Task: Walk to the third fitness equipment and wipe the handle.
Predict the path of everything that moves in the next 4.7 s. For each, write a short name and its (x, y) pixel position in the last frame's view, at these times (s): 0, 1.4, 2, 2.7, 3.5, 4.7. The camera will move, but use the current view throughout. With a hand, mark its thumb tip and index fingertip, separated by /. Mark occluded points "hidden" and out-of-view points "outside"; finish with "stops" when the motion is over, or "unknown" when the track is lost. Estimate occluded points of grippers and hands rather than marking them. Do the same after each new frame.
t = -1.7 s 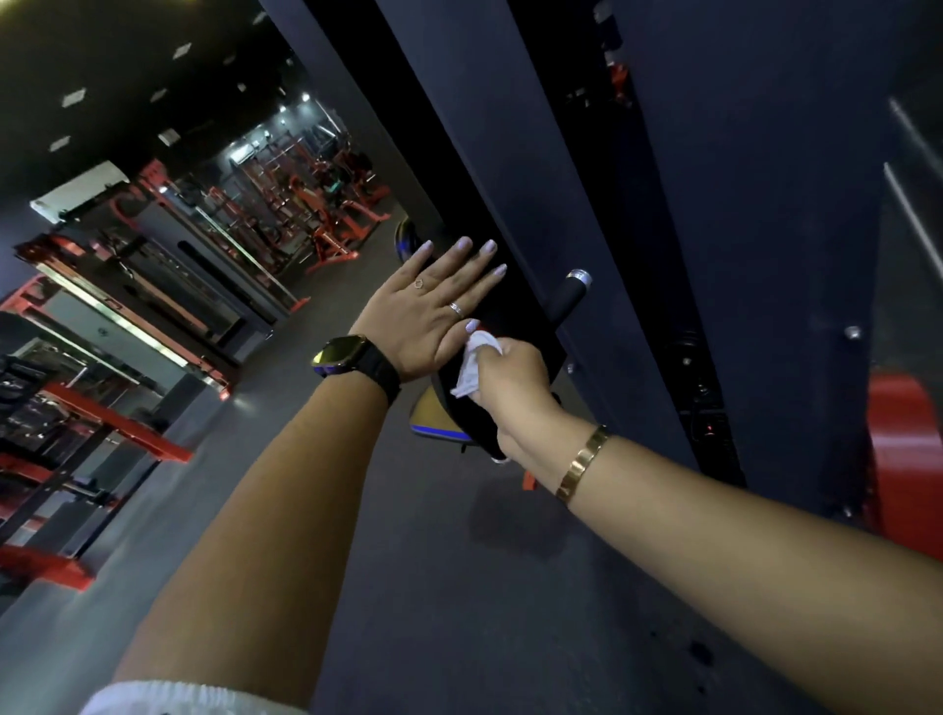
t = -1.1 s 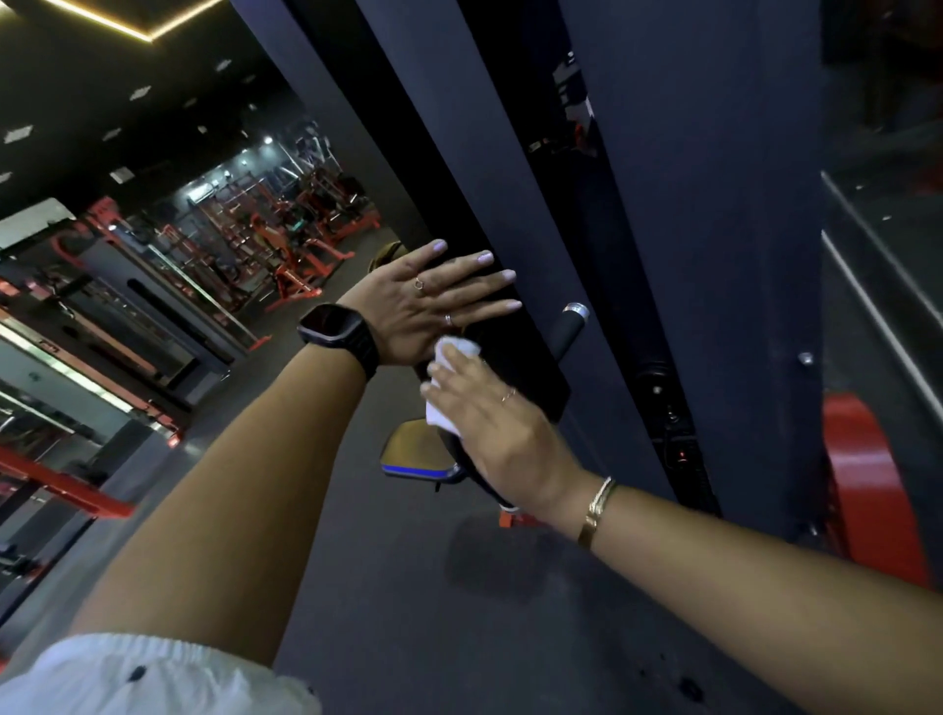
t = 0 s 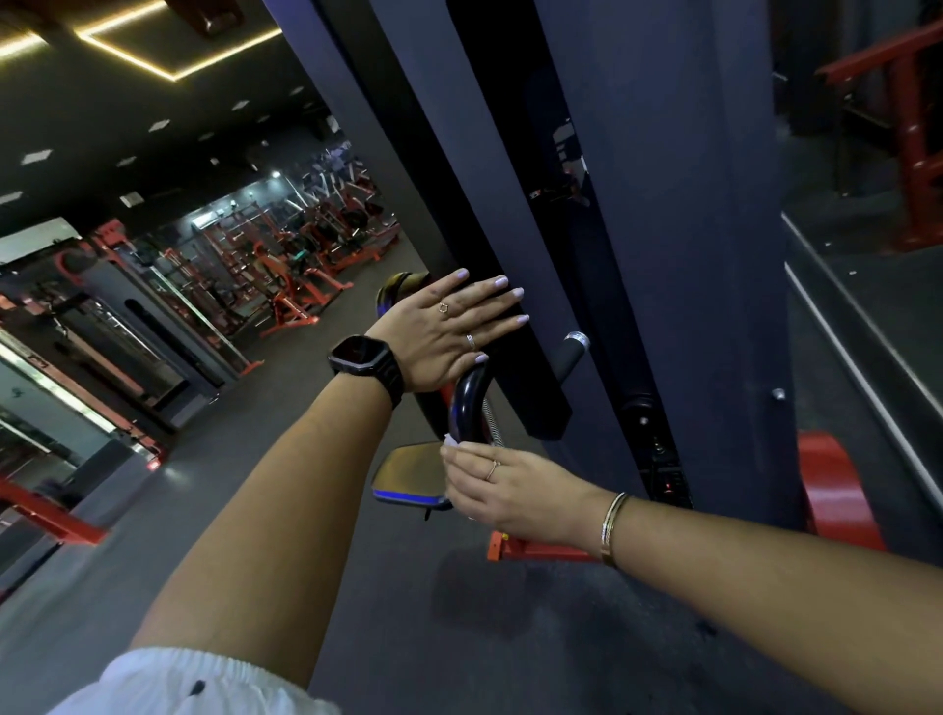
white cleaning wipe: (449, 442) (468, 492) (471, 458) (512, 560) (399, 576) (356, 492)
left hand: (489, 347)/(523, 304) (490, 354)/(508, 307) (477, 382)/(498, 336) (457, 444)/(465, 388) (403, 563)/(410, 580) (338, 473)/(355, 483)
right hand: (468, 487)/(452, 478) (504, 511)/(484, 507) (509, 479)/(478, 473) (506, 551)/(489, 558) (400, 581)/(403, 574) (360, 454)/(357, 471)

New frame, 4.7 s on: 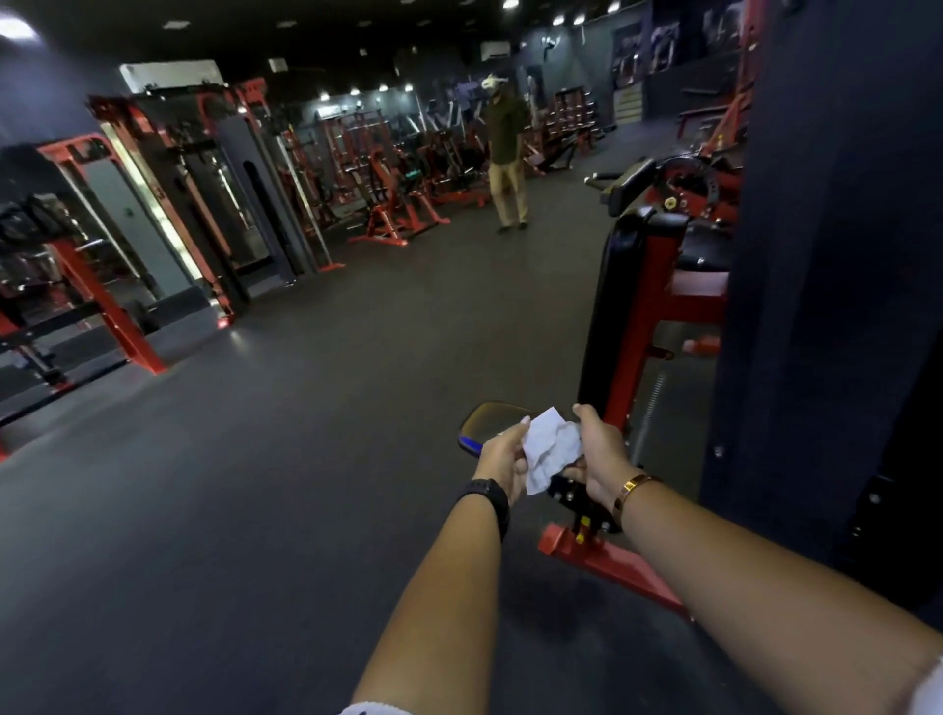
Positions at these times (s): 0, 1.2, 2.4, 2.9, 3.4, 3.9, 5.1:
white cleaning wipe: (548, 448) (764, 391) outside outside outside outside outside
left hand: (536, 418)/(538, 435) (749, 312)/(792, 376) outside outside outside outside outside
right hand: (574, 406)/(561, 424) (842, 371)/(799, 385) outside (931, 398)/outside (934, 385)/outside (933, 401)/outside outside

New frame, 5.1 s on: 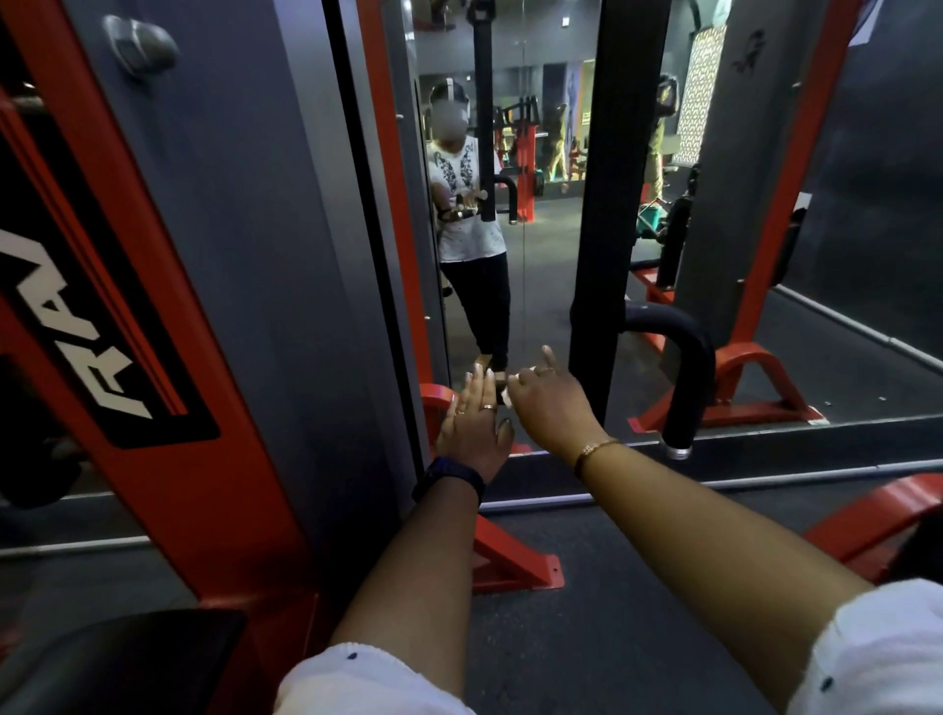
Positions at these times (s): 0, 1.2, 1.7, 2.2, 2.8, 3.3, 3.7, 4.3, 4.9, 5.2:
white cleaning wipe: (508, 394) (530, 349) (547, 444) (529, 422) (495, 395) (469, 374) (479, 378) (481, 373) (523, 402) (541, 407)
left hand: (500, 419)/(489, 368) (513, 430)/(503, 364) (513, 417)/(506, 360) (511, 406)/(508, 357) (508, 406)/(508, 358) (502, 399)/(505, 361) (506, 405)/(512, 359) (506, 403)/(513, 361) (504, 410)/(510, 362) (507, 396)/(507, 362)
right hand: (525, 390)/(520, 384) (539, 375)/(534, 346) (549, 452)/(542, 450) (535, 412)/(531, 404) (503, 407)/(488, 393) (500, 404)/(478, 390) (510, 404)/(493, 387) (521, 388)/(496, 376) (536, 402)/(528, 392) (563, 401)/(549, 387)

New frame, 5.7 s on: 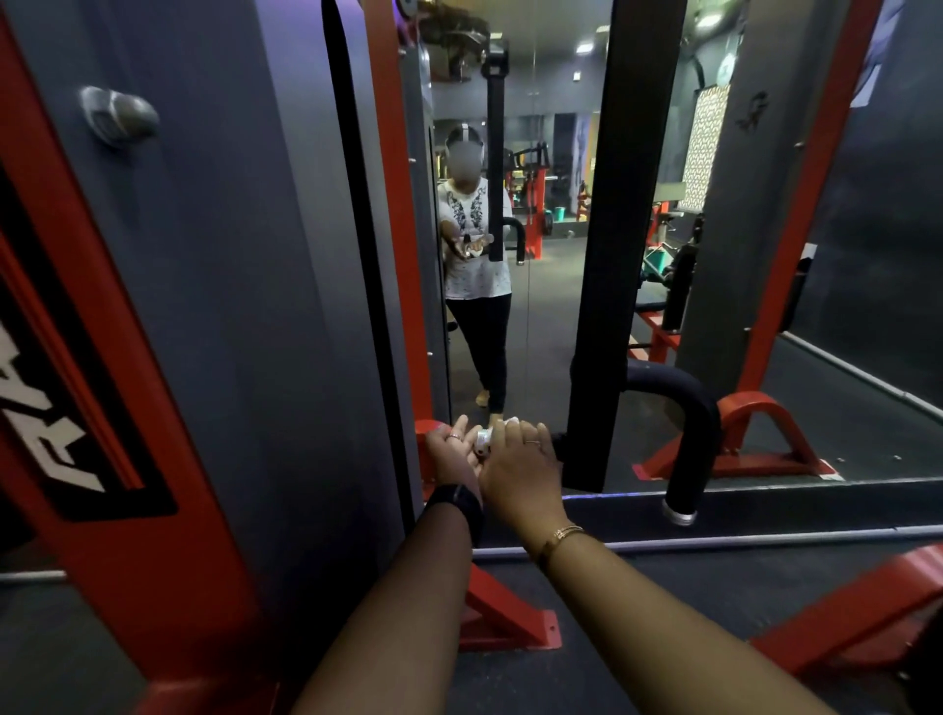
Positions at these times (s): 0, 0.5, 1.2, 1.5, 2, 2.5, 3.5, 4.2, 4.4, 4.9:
white cleaning wipe: (488, 439) (491, 416) (488, 419) (500, 430) (520, 405) (560, 421) (510, 421) stops
left hand: (446, 426)/(468, 415) (424, 432)/(440, 428) (435, 424)/(455, 419) (484, 445)/(481, 401) (494, 501)/(484, 424) (491, 509)/(482, 423) (497, 471)/(476, 418) (482, 485)/(478, 412) stops
right hand: (488, 465)/(494, 441) (475, 466)/(474, 457) (464, 455)/(473, 449) (508, 455)/(517, 454) (518, 454)/(510, 416) (534, 457)/(535, 449) (498, 463)/(494, 433) (517, 421)/(521, 414) (497, 417)/(503, 417) (519, 470)/(494, 440)

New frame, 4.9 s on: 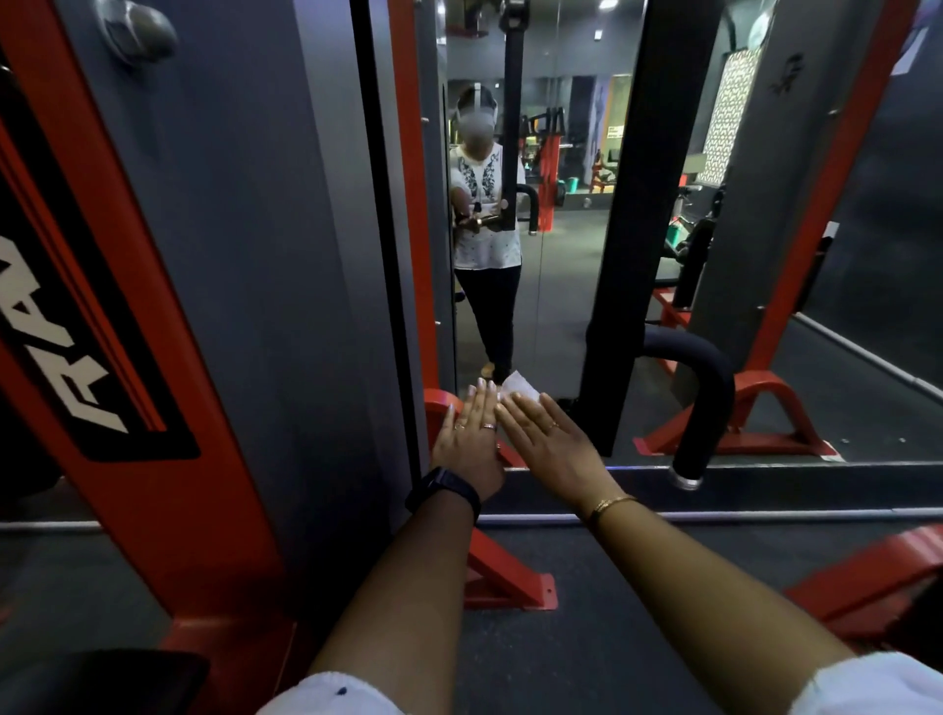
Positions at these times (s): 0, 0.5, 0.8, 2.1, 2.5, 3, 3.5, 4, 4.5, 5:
white cleaning wipe: (517, 389) (538, 479) (526, 434) (487, 392) (489, 392) (525, 433) (552, 388) (501, 381) (497, 400) (474, 440)
left hand: (494, 448)/(489, 381) (515, 455)/(522, 395) (524, 447)/(524, 388) (527, 443)/(524, 387) (529, 440)/(522, 388) (525, 437)/(523, 383) (496, 387)/(509, 387) (464, 374)/(477, 374) (483, 389)/(491, 390) (456, 417)/(462, 429)
right hand: (530, 436)/(506, 406) (550, 468)/(539, 455) (535, 428)/(530, 424) (533, 401)/(510, 394) (539, 410)/(504, 391) (541, 426)/(527, 408) (563, 394)/(562, 378) (488, 412)/(490, 416) (498, 393)/(477, 397) (501, 418)/(474, 426)

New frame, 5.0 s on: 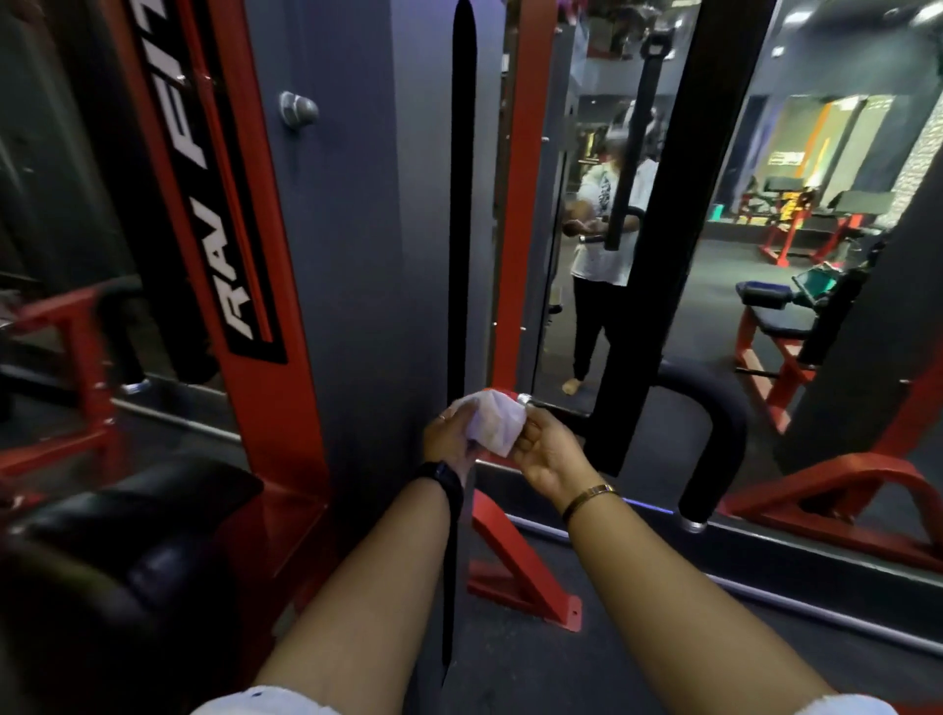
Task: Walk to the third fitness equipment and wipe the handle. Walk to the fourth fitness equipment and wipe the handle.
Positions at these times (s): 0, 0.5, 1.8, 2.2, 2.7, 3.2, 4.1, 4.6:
white cleaning wipe: (494, 420) (488, 538) hidden hidden hidden hidden outside outside
left hand: (481, 397)/(486, 409) (403, 528)/(463, 516) unknown
right hand: (520, 408)/(498, 410) (529, 481)/(499, 509) unknown

